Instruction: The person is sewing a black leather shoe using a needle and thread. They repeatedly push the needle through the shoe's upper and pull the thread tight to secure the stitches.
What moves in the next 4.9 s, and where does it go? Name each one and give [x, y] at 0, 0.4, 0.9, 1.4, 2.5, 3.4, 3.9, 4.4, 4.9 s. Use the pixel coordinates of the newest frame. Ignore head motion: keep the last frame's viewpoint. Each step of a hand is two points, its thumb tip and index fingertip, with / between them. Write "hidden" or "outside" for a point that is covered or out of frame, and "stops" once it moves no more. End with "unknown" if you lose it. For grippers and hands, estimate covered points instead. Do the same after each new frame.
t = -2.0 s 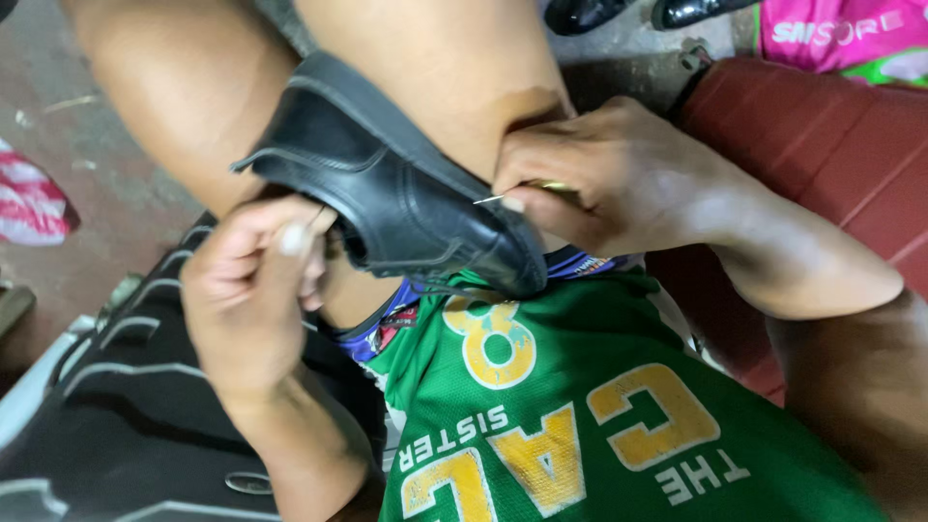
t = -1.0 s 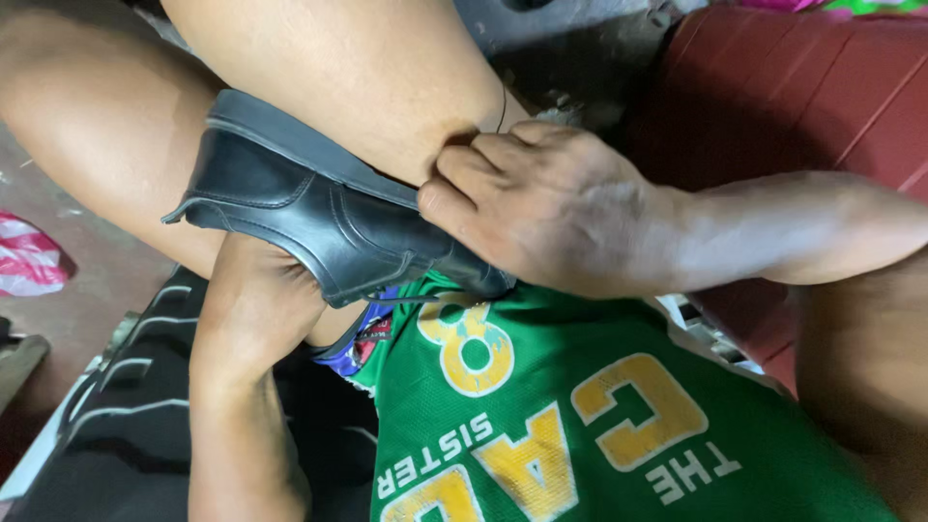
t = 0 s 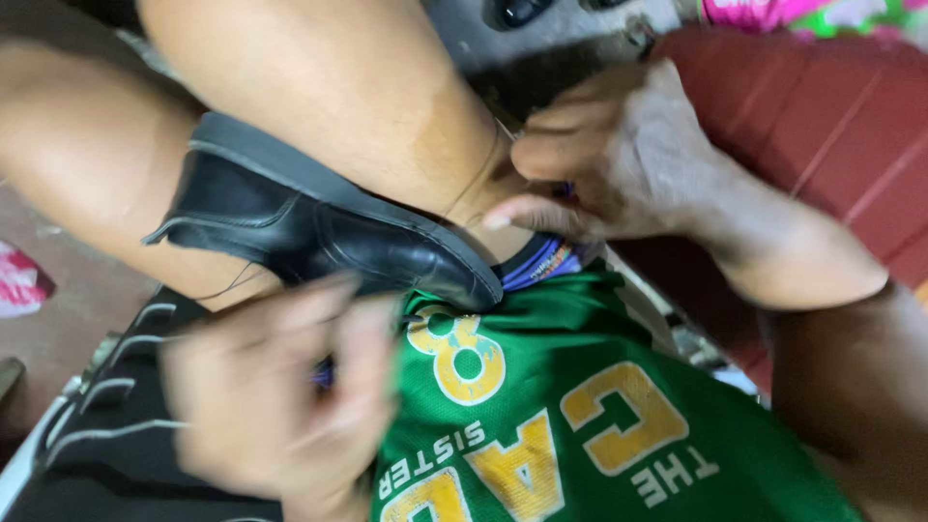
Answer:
black leather shoe: [322, 220] [322, 194] [274, 230] [292, 221] [319, 221] [333, 227] [315, 231] [312, 218] [337, 230]
wooden-handled stitching awl: [485, 190] [498, 196] [516, 205] hidden [469, 214] [421, 214] [451, 233] [396, 233] [408, 231]
black sewing thread: [471, 181] [488, 163] [402, 248] [449, 175] [488, 126] [496, 121] [458, 123] [486, 140] [426, 183]
left hand: [357, 286]/[335, 284] [435, 221]/[422, 212] [415, 272]/[323, 172] [467, 270]/[320, 154] [248, 285]/[224, 335] [294, 277]/[260, 303] [308, 283]/[312, 272] [324, 283]/[296, 301] [352, 250]/[344, 241]
right hand: [486, 227]/[564, 171] [489, 252]/[529, 188] [490, 260]/[491, 247] [520, 215]/[492, 193] [426, 273]/[406, 201] [460, 289]/[417, 186] [408, 274]/[423, 272] [334, 239]/[372, 232] [509, 182]/[473, 168]

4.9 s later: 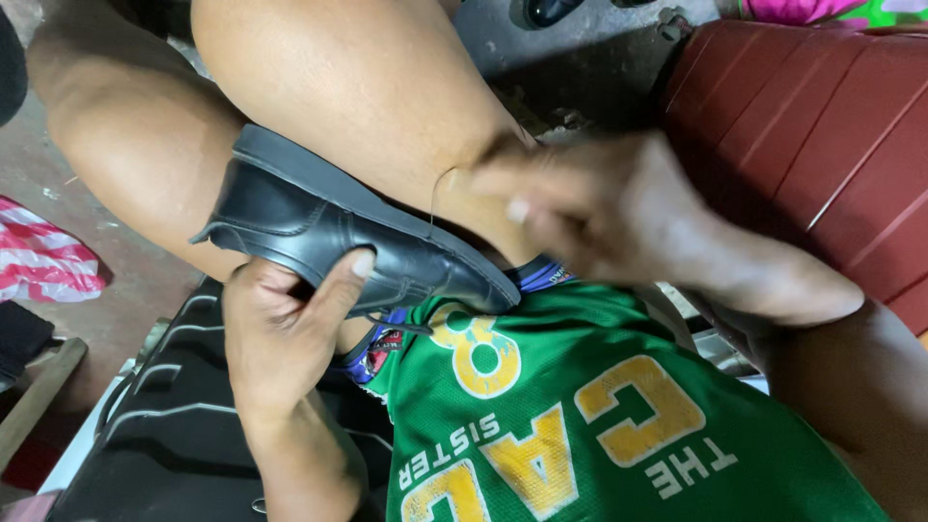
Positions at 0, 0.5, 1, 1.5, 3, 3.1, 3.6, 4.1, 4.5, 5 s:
wooden-handled stitching awl: [421, 236] [433, 234] [438, 231] [443, 229] [477, 207] [474, 210] [428, 231] [422, 227] [448, 206] [498, 224]
black sewing thread: [439, 188] [445, 187] [445, 187] [445, 187] [270, 291] [266, 338] [421, 199] [422, 187] [429, 194] [432, 208]
left hand: [367, 252]/[360, 243] [373, 257]/[370, 252] [386, 255]/[375, 264] [384, 263]/[375, 248] [292, 293]/[278, 296] [229, 360]/[227, 352] [320, 265]/[347, 262] [374, 254]/[372, 225] [362, 263]/[365, 244] [349, 277]/[316, 276]
right hand: [522, 188]/[487, 174] [496, 254]/[442, 221] [474, 242]/[447, 201] [497, 222]/[446, 214] [450, 229]/[447, 214] [454, 228]/[445, 215] [449, 238]/[447, 219] [449, 228]/[439, 209] [438, 226]/[477, 168] [495, 223]/[569, 177]

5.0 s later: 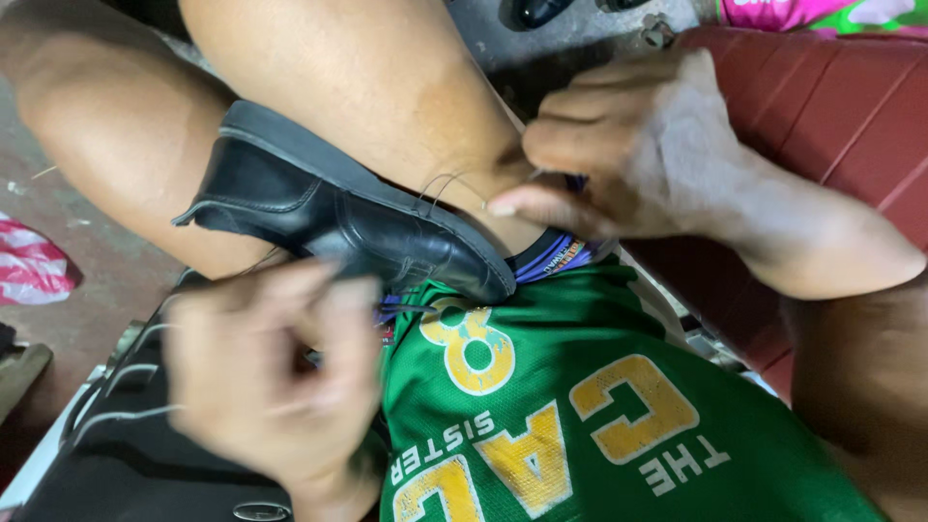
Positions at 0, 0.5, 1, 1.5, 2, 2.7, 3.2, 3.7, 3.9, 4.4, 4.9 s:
black leather shoe: [345, 215] [386, 204] [313, 177] [297, 186] [367, 217] [340, 213] [345, 215] [346, 211] [347, 212] [350, 215] [299, 199]
wooden-handled stitching awl: [502, 210] [561, 229] [469, 220] [427, 237] [446, 228] [469, 217] [463, 211] [449, 217] [443, 220] [515, 170] hidden
black sewing thread: [438, 188] [526, 252] [414, 231] [383, 255] [446, 133] [467, 106] [446, 96] [431, 101] [462, 68] [450, 73] [426, 81]
left hand: [350, 263]/[316, 260] [396, 243]/[368, 193] [422, 273]/[393, 147] [454, 276]/[380, 143] [456, 273]/[346, 139] [303, 283]/[289, 274] [104, 294]/[101, 347] [324, 263]/[297, 276] [301, 266]/[292, 281] [311, 274]/[294, 281] [352, 262]/[358, 251]
right hand: [498, 210]/[573, 164] [535, 298]/[538, 280] [430, 256]/[443, 240] [419, 254]/[421, 229] [568, 176]/[546, 141] [456, 294]/[424, 193] [430, 263]/[414, 194] [487, 274]/[424, 158] [451, 276]/[428, 192] [482, 198]/[515, 222] [326, 240]/[350, 229]

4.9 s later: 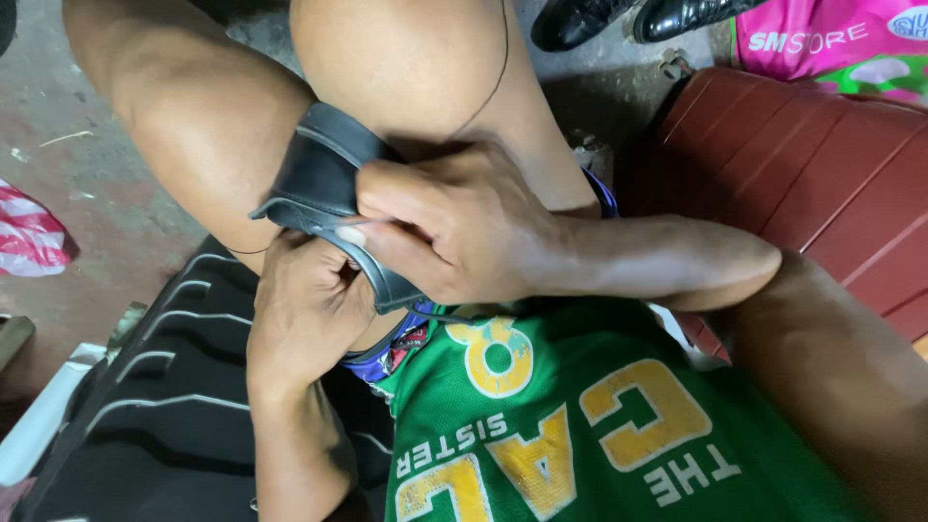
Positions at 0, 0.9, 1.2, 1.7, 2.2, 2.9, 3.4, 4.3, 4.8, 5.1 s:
black leather shoe: [334, 188] [385, 212] [388, 211] [377, 204] [376, 200] [390, 203] [374, 203] [372, 214] [385, 199] [381, 208]
black sewing thread: [493, 87] [535, 166] [562, 131] [562, 131] [562, 131] [562, 131] [562, 131] [575, 116] [582, 108] [487, 191]
left hand: [374, 256]/[381, 246] [165, 293]/[183, 284] [412, 227]/[396, 222] [418, 223]/[393, 209] [410, 211]/[391, 200] [420, 229]/[401, 212] [405, 223]/[388, 220] [323, 225]/[343, 250] [384, 227]/[400, 212] [384, 232]/[394, 228]
right hand: [363, 233]/[388, 224] [579, 149]/[551, 123] [516, 237]/[471, 204] [504, 242]/[472, 185] [498, 225]/[460, 171] [507, 221]/[488, 199] [470, 230]/[455, 189] [468, 219]/[469, 199] [482, 216]/[468, 183] [479, 217]/[505, 170]

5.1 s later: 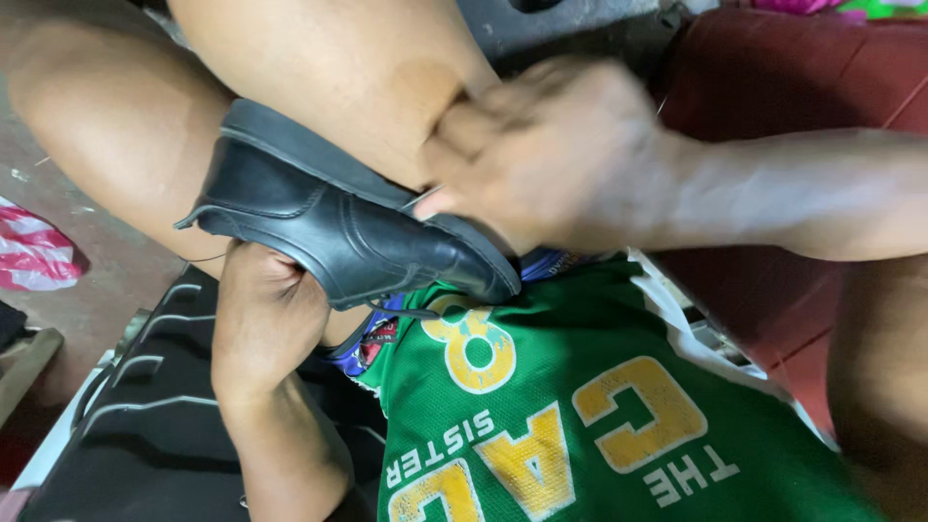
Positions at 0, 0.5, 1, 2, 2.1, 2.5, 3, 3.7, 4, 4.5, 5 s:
black leather shoe: [341, 215] [322, 220] [347, 180] [373, 196] [373, 196] [309, 188] [355, 219] [340, 214] [352, 215] [343, 229] [346, 217]
wooden-handled stitching awl: [420, 200] hidden hidden [524, 146] [505, 163] [441, 222] [456, 213] [478, 202] [466, 205] [474, 210] [512, 176]
black sewing thread: [413, 200] [455, 164] [490, 159] [475, 182] [361, 212] [393, 241] [465, 110] [482, 92] [495, 104] [456, 140] [479, 181]
left hand: [346, 240]/[358, 234] [282, 285]/[249, 291] [413, 221]/[390, 214] [353, 219]/[314, 150] [340, 211]/[292, 144] [459, 252]/[370, 140] [471, 255]/[320, 136] [305, 259]/[298, 265] [172, 286]/[177, 320] [324, 260]/[299, 276] [300, 268]/[293, 248]
right hand: [434, 217]/[458, 164] [492, 194]/[577, 146] [481, 219]/[515, 163] [501, 209]/[491, 169] [480, 222]/[471, 173] [446, 249]/[432, 215] [567, 117]/[540, 67] [460, 275]/[426, 179] [425, 265]/[404, 183] [480, 285]/[407, 147] [472, 222]/[504, 205]

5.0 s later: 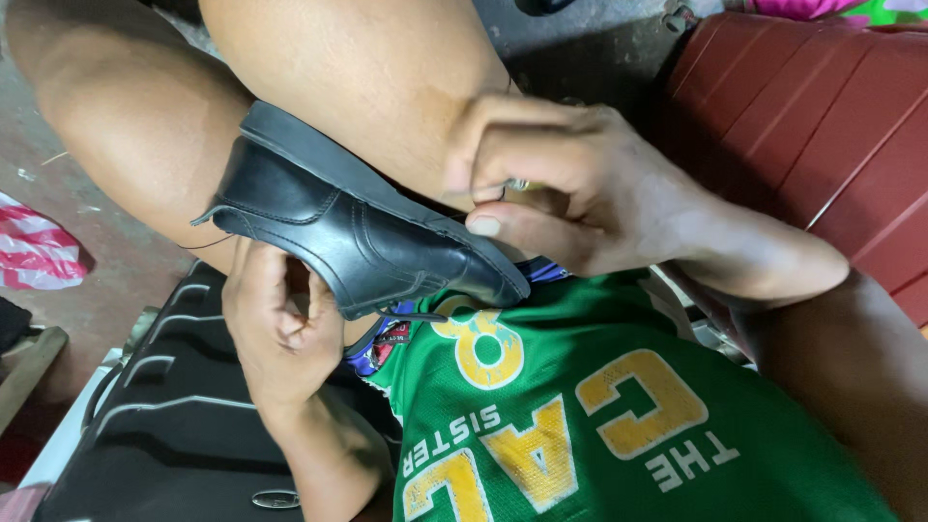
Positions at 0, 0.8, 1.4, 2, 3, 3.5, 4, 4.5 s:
black leather shoe: [355, 220] [342, 246] [264, 401] [271, 354] [275, 310] [291, 244] [285, 219] [283, 202]
wooden-handled stitching awl: [518, 184] [384, 181] [431, 311] [417, 293] [479, 210] [436, 187] [381, 209] [392, 202]
black sewing thread: [486, 188] [471, 123] [416, 105] stops
left hand: [306, 270]/[301, 250] [370, 267]/[349, 253] [292, 404]/[272, 359] [280, 365]/[282, 316] [338, 292]/[326, 273] [343, 241]/[331, 224] [342, 218]/[329, 208] [359, 204]/[340, 204]
right hand: [479, 227]/[509, 211] [344, 209]/[373, 211] [434, 389]/[353, 264] [411, 347]/[340, 245] [498, 230]/[487, 212] [509, 217]/[463, 189] [453, 242]/[392, 201] [454, 238]/[401, 175]

